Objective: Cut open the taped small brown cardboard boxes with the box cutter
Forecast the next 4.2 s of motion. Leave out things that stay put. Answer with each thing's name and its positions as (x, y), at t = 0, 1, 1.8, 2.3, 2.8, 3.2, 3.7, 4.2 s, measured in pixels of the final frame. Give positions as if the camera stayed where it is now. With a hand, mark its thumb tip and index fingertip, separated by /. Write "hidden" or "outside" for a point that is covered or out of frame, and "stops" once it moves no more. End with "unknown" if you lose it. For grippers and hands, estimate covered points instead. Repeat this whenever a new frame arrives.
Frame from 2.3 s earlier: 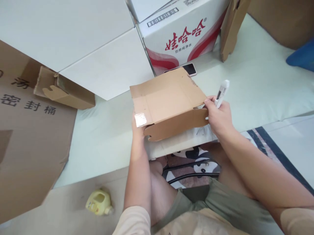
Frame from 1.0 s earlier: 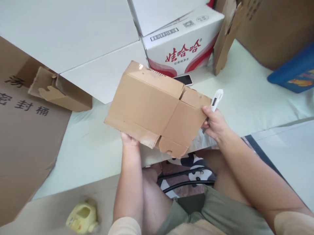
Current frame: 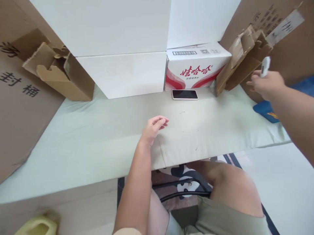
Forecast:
white box cutter: (265, 67) (52, 65) (201, 139) (216, 140) (194, 152) (194, 140) (189, 145) (197, 147)
small brown cardboard box: (63, 77) (67, 86) (165, 133) (153, 143) (155, 113) (169, 111) (164, 107) (164, 113)
left hand: (166, 120)/(167, 123) (89, 133)/(91, 137) (129, 130)/(128, 119) (139, 122)/(140, 119) (135, 115)/(147, 121) (151, 125)/(149, 121) (155, 136)/(145, 119) (163, 138)/(156, 128)
right hand: (251, 80)/(249, 79) (55, 80)/(62, 84) (186, 136)/(191, 120) (201, 136)/(191, 140) (181, 144)/(179, 135) (181, 134)/(189, 127) (174, 144)/(179, 133) (189, 144)/(182, 132)

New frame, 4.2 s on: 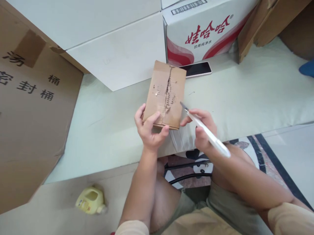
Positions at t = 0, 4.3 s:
white box cutter: (207, 132) outside
left hand: (166, 124)/(159, 114) (150, 116)/(150, 117)
right hand: (197, 129)/(188, 115) outside

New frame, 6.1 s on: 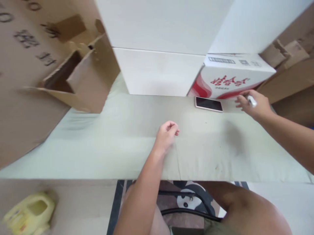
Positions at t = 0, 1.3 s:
small brown cardboard box: (78, 85) (162, 168)
left hand: (177, 126)/(177, 129) (128, 129)/(135, 127)

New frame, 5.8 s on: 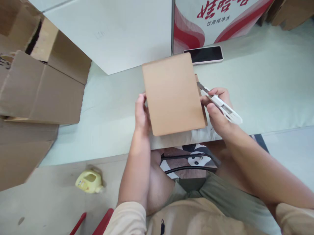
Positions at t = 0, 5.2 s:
white box cutter: (222, 106) outside
left hand: (140, 91)/(152, 95) (118, 97)/(122, 100)
right hand: (206, 107)/(207, 97) (224, 6)/(229, 19)

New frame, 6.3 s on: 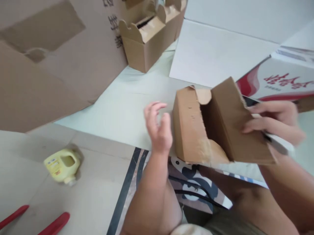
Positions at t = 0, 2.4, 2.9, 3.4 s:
white box cutter: (279, 144) outside outside outside
small brown cardboard box: (216, 127) outside outside (288, 157)
right hand: (237, 128)/(239, 133) outside outside outside

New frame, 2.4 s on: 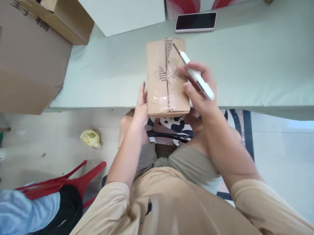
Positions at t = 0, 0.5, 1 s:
white box cutter: (196, 75) (234, 85) (212, 119)
small brown cardboard box: (168, 77) (176, 79) (176, 75)
right hand: (184, 87)/(184, 70) (220, 70)/(214, 70) (189, 103)/(189, 108)

